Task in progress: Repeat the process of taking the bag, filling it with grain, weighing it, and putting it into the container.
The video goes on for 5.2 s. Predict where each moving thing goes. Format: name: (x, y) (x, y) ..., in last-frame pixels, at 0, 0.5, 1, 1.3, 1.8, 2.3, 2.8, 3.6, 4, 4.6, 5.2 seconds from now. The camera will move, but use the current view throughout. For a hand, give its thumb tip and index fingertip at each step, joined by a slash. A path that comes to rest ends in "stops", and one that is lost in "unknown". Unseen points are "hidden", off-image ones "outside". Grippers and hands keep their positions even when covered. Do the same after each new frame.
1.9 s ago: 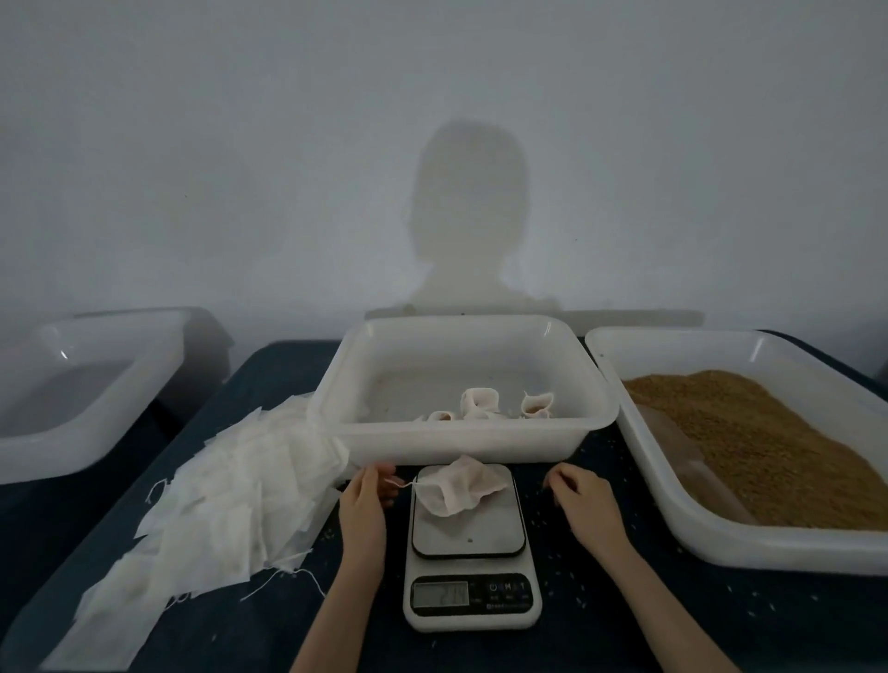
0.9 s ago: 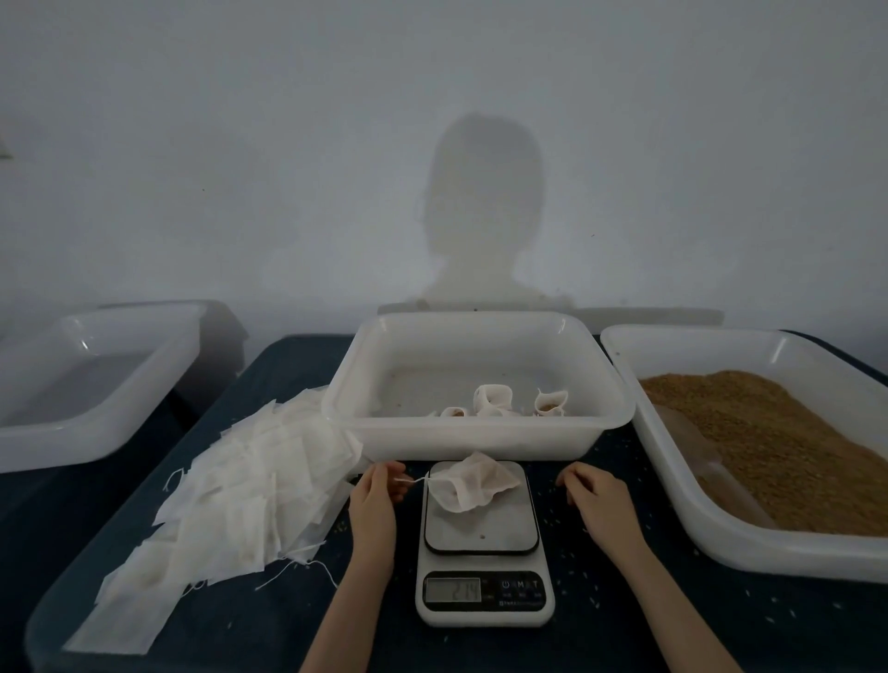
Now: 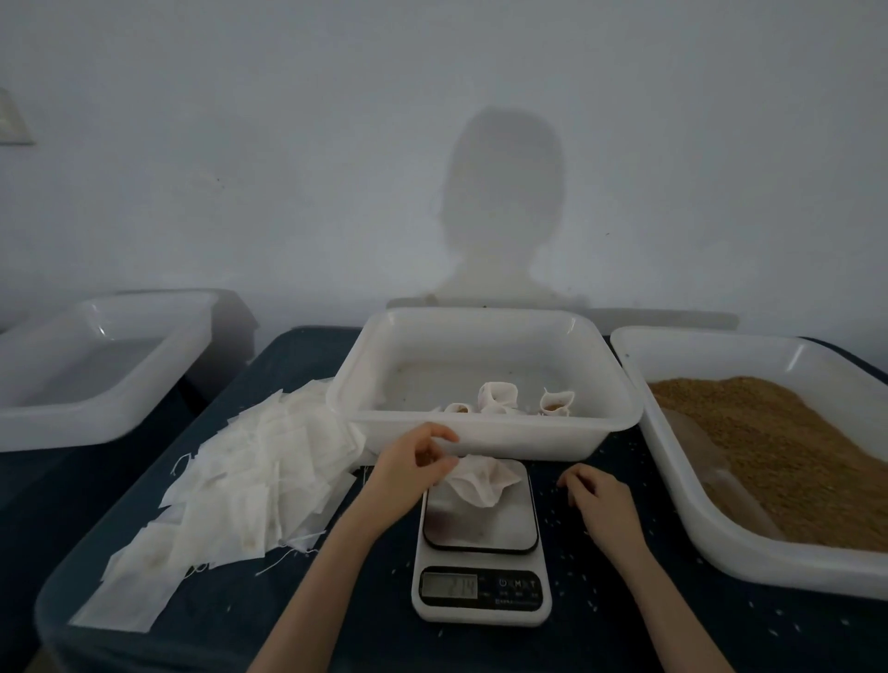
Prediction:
white drawstring filter bag: (481, 480) (443, 384) (432, 404) stops
white drawstring filter bag: hidden hidden hidden hidden hidden (277, 472) (272, 456) (342, 399) (512, 478) (505, 475) (512, 453)
left hand: (456, 458)/(458, 444) (426, 342)/(432, 336) (421, 404)/(414, 411) (382, 387)/(385, 407) (260, 511)/(270, 504) (287, 479)/(291, 493) (231, 468)/(237, 486) (305, 395)/(313, 395) (478, 453)/(483, 463) (477, 451)/(484, 451) (516, 446)/(512, 417)
right hand: (569, 478)/(558, 493) (567, 477)/(556, 493) (567, 477)/(556, 494) (566, 478)/(555, 494) (562, 479)/(552, 494) (563, 479)/(552, 492) (563, 479)/(552, 493) (570, 472)/(558, 486) (557, 438)/(530, 463) (490, 504)/(503, 489) (518, 445)/(515, 450)

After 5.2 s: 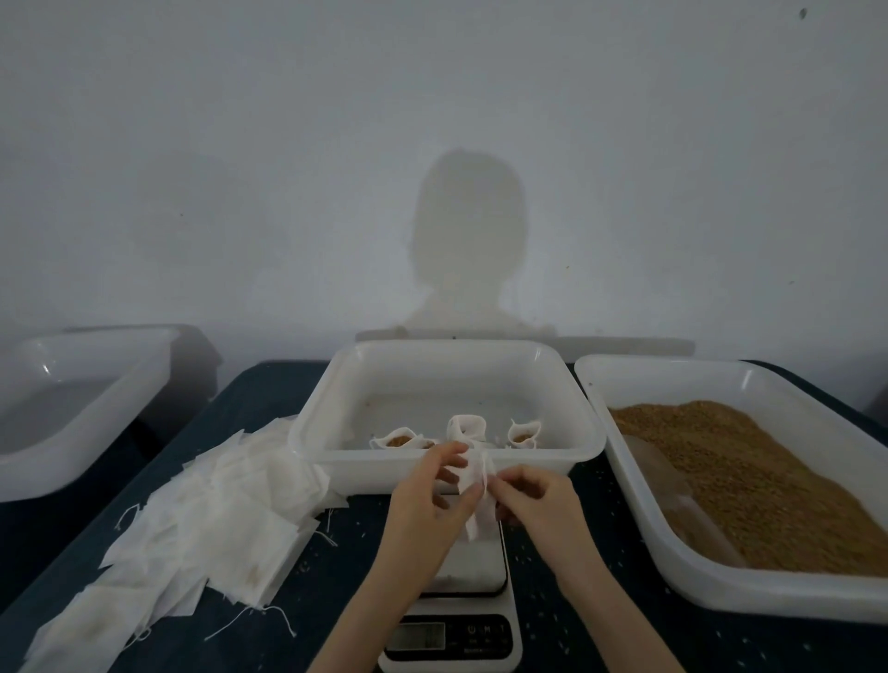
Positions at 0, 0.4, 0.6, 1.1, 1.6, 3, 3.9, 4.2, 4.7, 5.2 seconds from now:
white drawstring filter bag: (477, 491) (479, 493) (482, 490) (481, 482) (482, 499) (532, 478) (575, 505) (569, 505) (564, 511) (549, 520)
clear plastic scoop: (669, 487) (669, 487) (669, 487) (669, 487) (669, 487) (674, 486) (729, 469) (680, 444) (735, 458) (685, 430)
left hand: (481, 483)/(476, 453) (489, 472)/(485, 485) (477, 475)/(479, 483) (484, 468)/(475, 478) (481, 480)/(473, 498) (550, 500)/(533, 486) (592, 521)/(567, 516) (587, 514)/(556, 510) (582, 524)/(569, 516) (567, 531)/(555, 496)
right hand: (484, 482)/(480, 488) (481, 468)/(463, 484) (491, 469)/(481, 481) (482, 482)/(477, 489) (486, 503)/(457, 491) (684, 498)/(729, 521) (749, 454)/(781, 469) (697, 443)/(713, 466) (761, 439)/(780, 444) (716, 433)/(722, 451)

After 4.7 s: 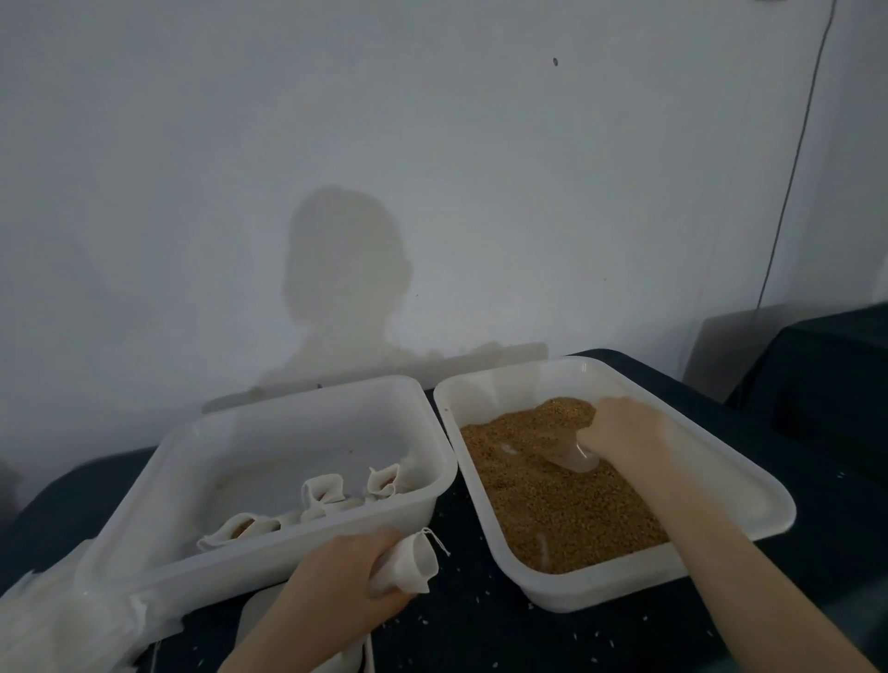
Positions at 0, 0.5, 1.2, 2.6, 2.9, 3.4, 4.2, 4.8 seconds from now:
white drawstring filter bag: (402, 568) (400, 576) (331, 568) (282, 618) (306, 587) (313, 575) (312, 575) (336, 574)
clear plastic scoop: (569, 454) (531, 435) (451, 424) (351, 564) (336, 528) (293, 509) (450, 451) (550, 473)
left hand: (421, 577)/(409, 571) (417, 584)/(407, 546) (351, 579)/(340, 577) (333, 638)/(326, 574) (348, 583)/(324, 574) (351, 557)/(332, 552) (348, 586)/(325, 563) (359, 589)/(345, 564)
right hand: (587, 430)/(601, 431) (556, 432)/(565, 447) (513, 440)/(495, 418) (419, 517)/(407, 500) (358, 458)/(348, 422) (303, 406)/(301, 426) (508, 415)/(495, 407) (574, 461)/(586, 450)

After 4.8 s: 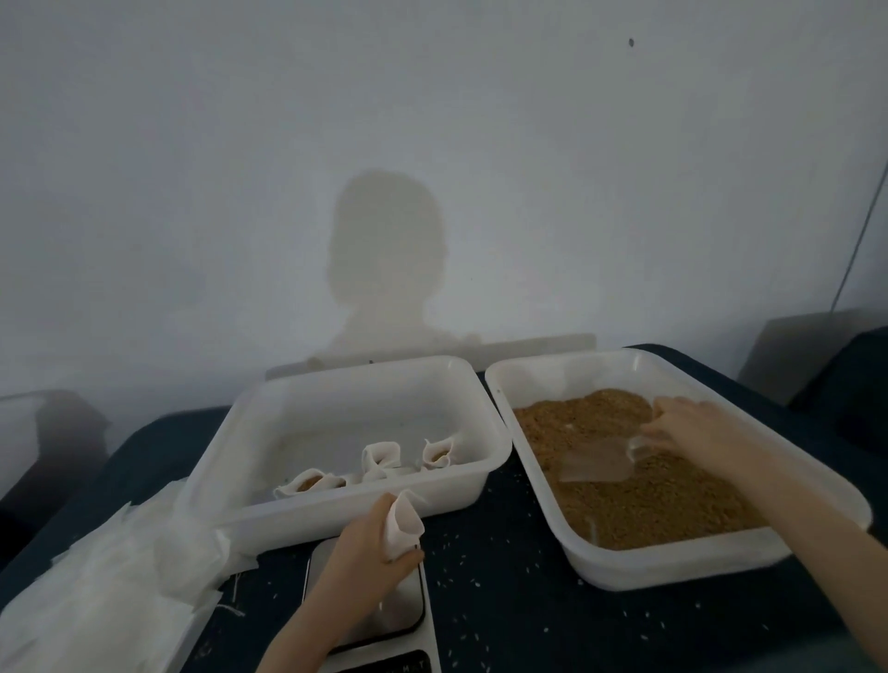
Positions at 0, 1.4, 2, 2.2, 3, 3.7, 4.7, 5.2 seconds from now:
white drawstring filter bag: (401, 530) (399, 521) (393, 528) (399, 531) (402, 523) (401, 511) (352, 563) (360, 569)
clear plastic scoop: (602, 459) (554, 415) (460, 488) (457, 492) (439, 470) (530, 414) (570, 485) (570, 485)
left hand: (420, 545)/(410, 521) (408, 523)/(407, 522) (417, 527)/(404, 521) (429, 533)/(412, 506) (432, 519)/(410, 511) (416, 502)/(410, 521) (368, 567)/(356, 527) (290, 545)/(303, 534)
right hand: (629, 448)/(641, 439) (618, 412)/(604, 399) (524, 455)/(502, 445) (517, 459)/(494, 445) (531, 403)/(478, 407) (587, 439)/(573, 419) (431, 520)/(421, 514) (467, 521)/(450, 521)

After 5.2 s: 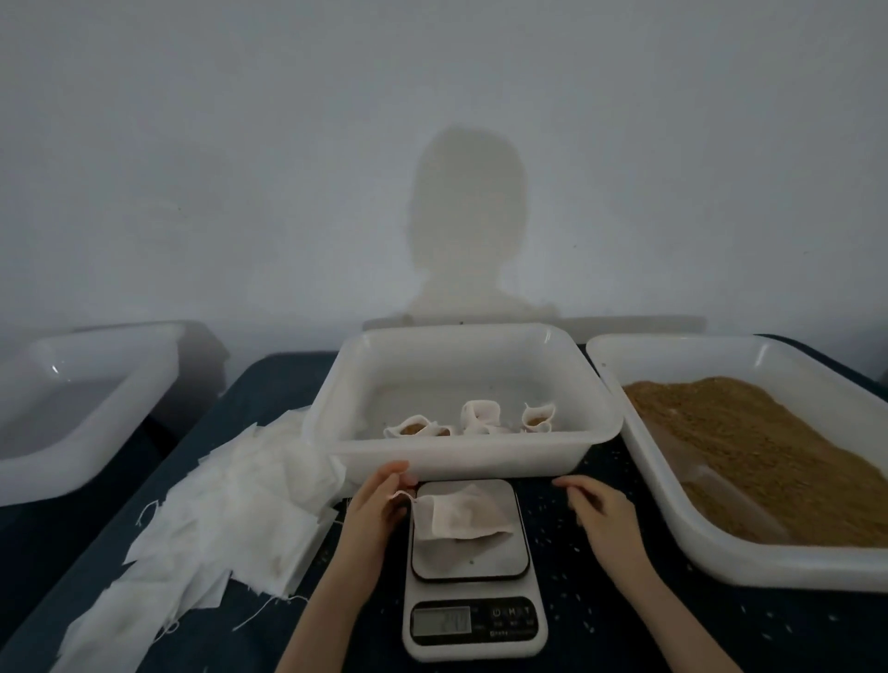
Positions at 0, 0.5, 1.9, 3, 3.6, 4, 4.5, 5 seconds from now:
white drawstring filter bag: (461, 513) (461, 513) (461, 513) (446, 436) (449, 428) (447, 417) stops
white drawstring filter bag: (276, 544) (276, 544) (276, 544) (276, 544) (276, 544) (276, 544) (271, 538) (371, 482)
left hand: (401, 481)/(413, 473) (379, 488)/(387, 481) (383, 494)/(390, 482) (390, 497)/(397, 487) (389, 498)/(396, 487) (383, 506)/(390, 503) (269, 553)/(279, 567) (374, 497)/(382, 499)
right hand: (568, 488)/(551, 484) (577, 488)/(560, 486) (563, 494)/(545, 496) (447, 400)/(447, 408) (456, 411)/(444, 420) (432, 418)/(433, 430) (396, 495)/(392, 499) (367, 485)/(373, 517)

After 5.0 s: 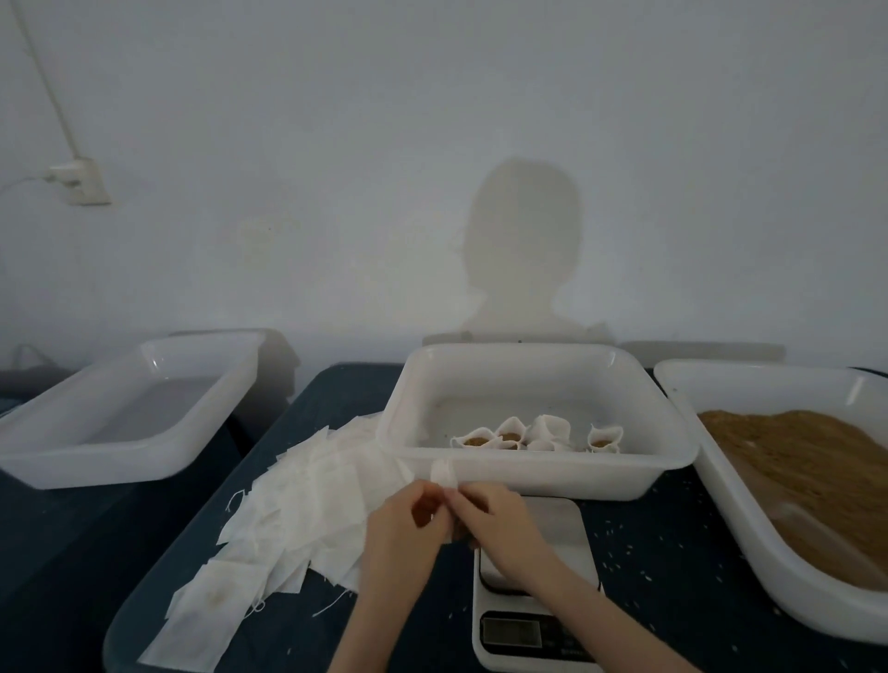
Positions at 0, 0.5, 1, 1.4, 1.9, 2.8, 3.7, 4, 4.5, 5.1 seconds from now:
white drawstring filter bag: (443, 488) (493, 462) (523, 461) (549, 491) (590, 493) (651, 501) (667, 492) (659, 495) (667, 498) (660, 501)
clear plastic scoop: (780, 506) (780, 506) (780, 506) (780, 506) (780, 506) (780, 506) (768, 490) (828, 491) (820, 470) (759, 432)
left hand: (448, 502)/(458, 504) (483, 476)/(483, 484) (536, 470)/(530, 479) (591, 534)/(570, 450) (594, 517)/(582, 499) (666, 523)/(659, 501) (686, 514)/(688, 480) (681, 516)/(684, 488) (686, 520)/(698, 492) (683, 520)/(692, 494)
right hand: (442, 490)/(446, 522) (515, 480)/(519, 475) (548, 482)/(522, 485) (553, 483)/(563, 494) (601, 486)/(605, 489) (664, 488)/(687, 511) (801, 531)/(820, 535) (849, 489)/(878, 502) (870, 489)/(859, 482) (794, 455)/(786, 462)

